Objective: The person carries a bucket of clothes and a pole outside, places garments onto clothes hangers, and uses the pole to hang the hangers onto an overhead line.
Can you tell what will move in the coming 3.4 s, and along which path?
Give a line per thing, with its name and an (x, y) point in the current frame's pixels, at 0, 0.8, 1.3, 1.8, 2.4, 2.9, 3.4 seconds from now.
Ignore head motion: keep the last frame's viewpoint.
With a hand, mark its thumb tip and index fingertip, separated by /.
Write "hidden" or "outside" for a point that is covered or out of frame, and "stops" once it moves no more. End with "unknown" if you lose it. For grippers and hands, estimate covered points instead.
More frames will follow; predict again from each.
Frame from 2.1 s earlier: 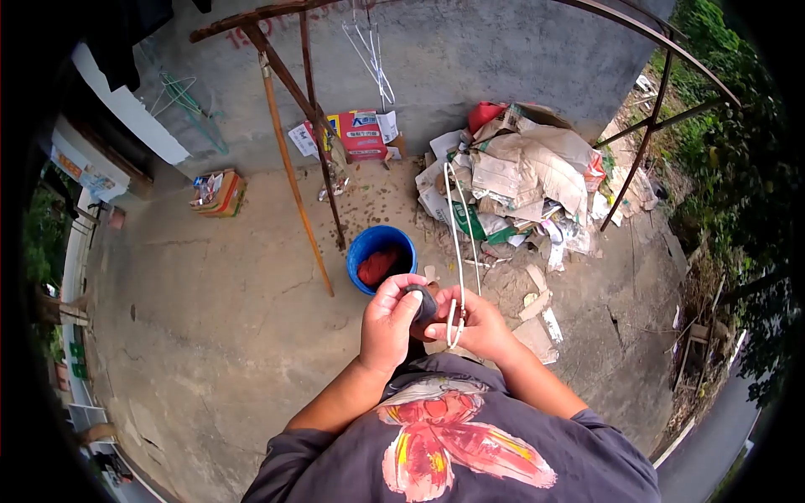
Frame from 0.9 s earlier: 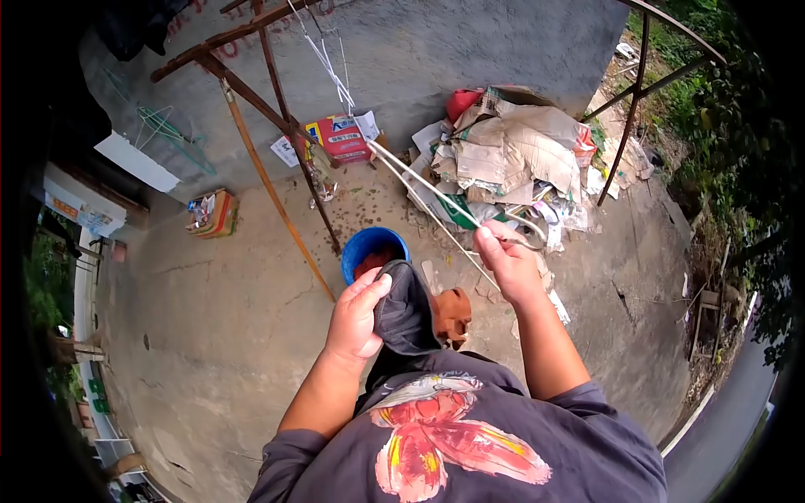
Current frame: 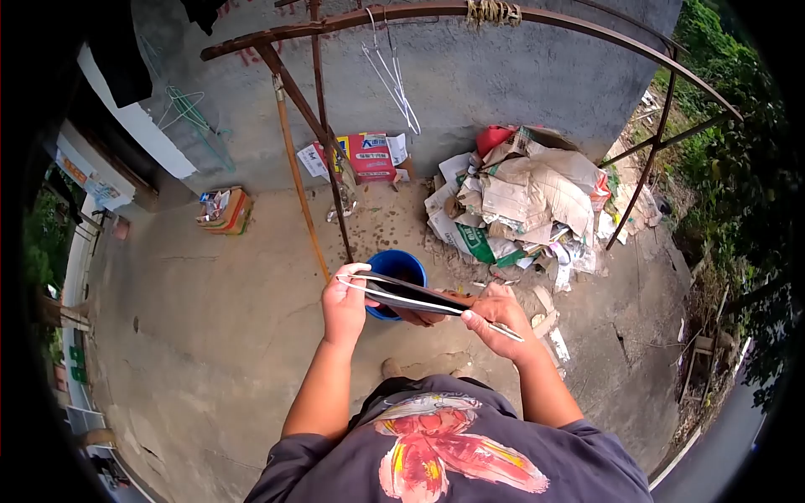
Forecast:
brown long-sleeved shirt: (416, 303) (401, 310) (416, 297) (342, 309) (204, 325) (137, 291) (113, 294)
white clothes hanger: (428, 302) (446, 303) (483, 291) (384, 285) (188, 319) (122, 288) (95, 277)
wooden forked pole: (298, 182) (298, 182) (298, 182) (298, 182) (298, 182) (219, 253) (176, 290)
left hand: (358, 275)/(366, 266) (374, 294)/(382, 256) (375, 295)/(378, 288) (298, 300)/(295, 276) (185, 324)/(184, 327) (122, 299)/(122, 301) (97, 286)/(95, 284)
right hand: (465, 314)/(479, 325) (439, 311)/(451, 317) (476, 297)/(490, 300) (368, 294)/(385, 299) (278, 207)/(290, 198) (195, 270)/(203, 272) (162, 297)/(169, 298)

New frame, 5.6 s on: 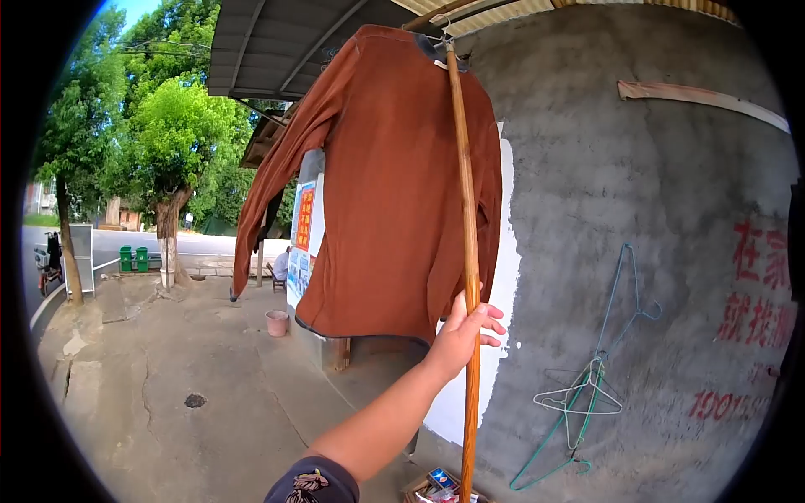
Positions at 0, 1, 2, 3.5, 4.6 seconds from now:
brown long-sleeved shirt: (390, 195) (384, 121) (414, 153) hidden hidden
wooden forked pole: (472, 264) (448, 214) (507, 483) hidden hidden
left hand: (480, 318)/(484, 301) (460, 203)/(465, 212) (539, 427)/(546, 418) unknown
right hand: (451, 492)/(455, 489) (452, 269)/(445, 283) outside unknown

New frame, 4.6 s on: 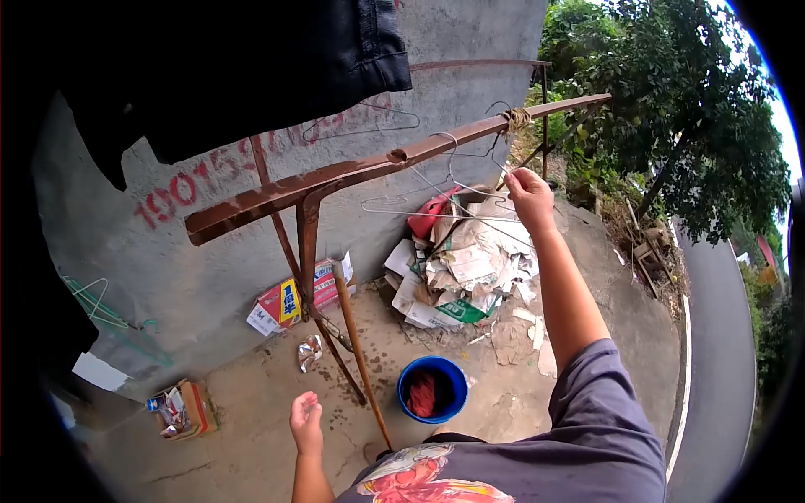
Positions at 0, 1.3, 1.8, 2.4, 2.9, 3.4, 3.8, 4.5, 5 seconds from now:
red garment: (421, 394) (421, 394) (422, 395) (472, 382) (462, 381) (473, 383) (504, 410) (543, 414) (555, 402)
pale wire hanger with dark hook: (491, 195) (489, 427) (488, 452) (492, 375) (531, 339) (593, 369) (490, 364) (527, 371) (594, 353)
left hand: (319, 406)/(311, 394) (413, 393)/(412, 395) (426, 409)/(418, 411) (434, 399)/(445, 400) (388, 400)/(392, 395) (378, 397)/(387, 374) (514, 456)/(521, 454) (501, 420)/(498, 403) (527, 391)/(529, 387)
right hand: (507, 178)/(507, 183) (501, 433)/(506, 438) (488, 452)/(492, 458) (498, 374)/(497, 374) (546, 353)/(545, 357) (598, 388)/(598, 392) (526, 386)/(510, 387) (588, 399)/(567, 390) (614, 363)/(606, 368)

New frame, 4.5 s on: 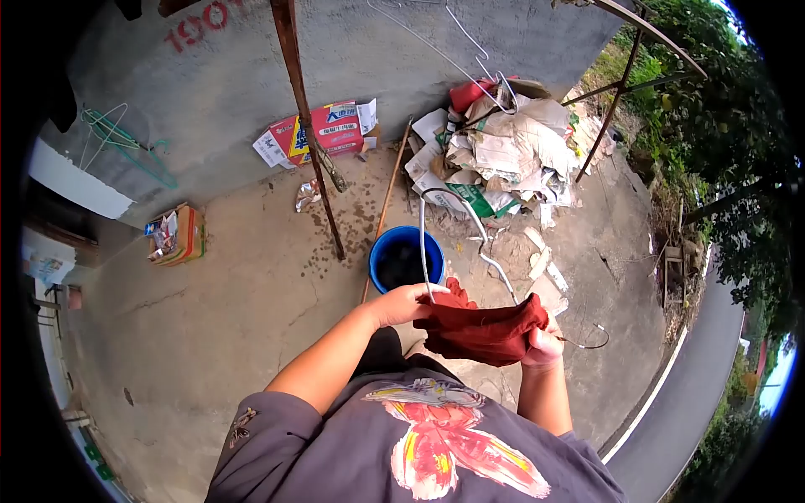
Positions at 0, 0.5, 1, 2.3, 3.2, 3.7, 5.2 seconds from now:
wooden forked pole: (384, 214) (384, 214) (384, 214) (384, 214) (384, 214) (384, 214) (357, 265)
red garment: (481, 329) (498, 319) (479, 316) (526, 307) (439, 300) (289, 330) (244, 328)
pale wire hanger with dark hook: (481, 258) (578, 294) (586, 339) (605, 345) (431, 333) (255, 388) (217, 376)
left hand: (434, 313)/(443, 292) (463, 278)/(471, 277) (453, 280)/(464, 274) (467, 271)/(475, 261) (415, 335)/(433, 310) (241, 402)/(240, 409) (202, 397)/(216, 412)
right hand: (536, 339)/(517, 311) (593, 320)/(581, 322) (611, 336)/(582, 347) (610, 353)/(609, 362) (431, 337)/(437, 334) (403, 286)/(402, 287) (349, 280)/(352, 290)

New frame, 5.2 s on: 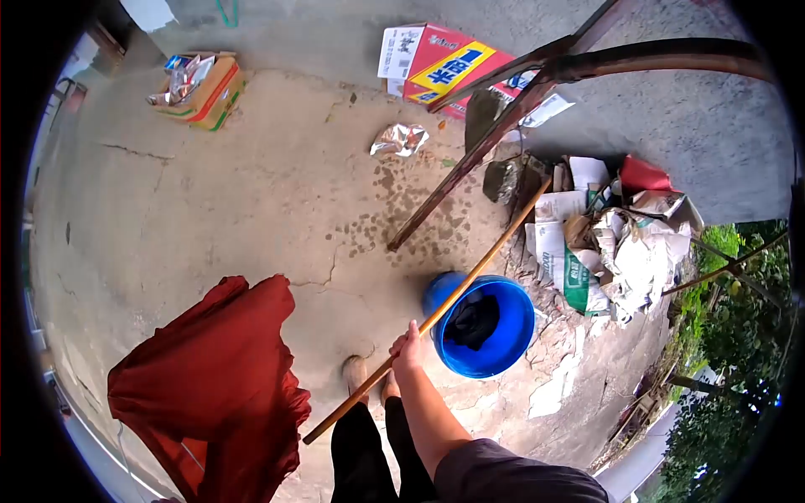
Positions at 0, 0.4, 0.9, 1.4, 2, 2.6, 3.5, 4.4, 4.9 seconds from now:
wooden forked pole: (440, 312) (478, 356) (537, 346) (446, 393) (231, 447) (106, 290) hidden hidden hidden
red garment: (220, 384) (159, 459) hidden hidden hidden hidden hidden hidden hidden
right hand: (413, 320)/(410, 337) (414, 378)/(411, 398) (555, 340)/(540, 362) (519, 370)/(500, 402) (200, 453)/(203, 456) (153, 405)/(167, 412) unknown

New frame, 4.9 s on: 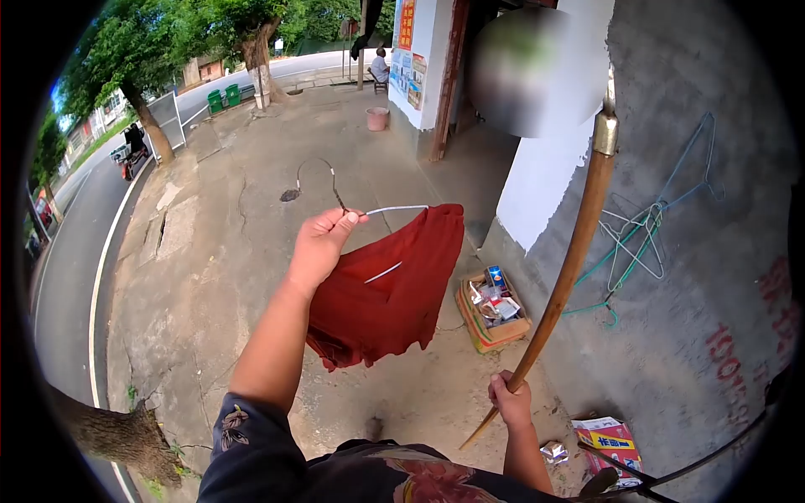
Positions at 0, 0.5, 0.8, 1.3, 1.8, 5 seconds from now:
wooden forked pole: (563, 287) (438, 339) (438, 331) (444, 323) (445, 324) hidden
red garment: (384, 296) (382, 314) (384, 305) (386, 305) (388, 306) outside
pale wire hanger with dark hook: (365, 215) (371, 205) (380, 209) (387, 203) (402, 209) hidden
left hand: (353, 214)/(363, 219) (363, 205)/(379, 209) (367, 216)/(388, 214) (376, 211)/(395, 210) (392, 216)/(411, 214) unknown
right hand: (494, 375)/(494, 390) (463, 424)/(469, 432) (463, 419)/(469, 426) stops

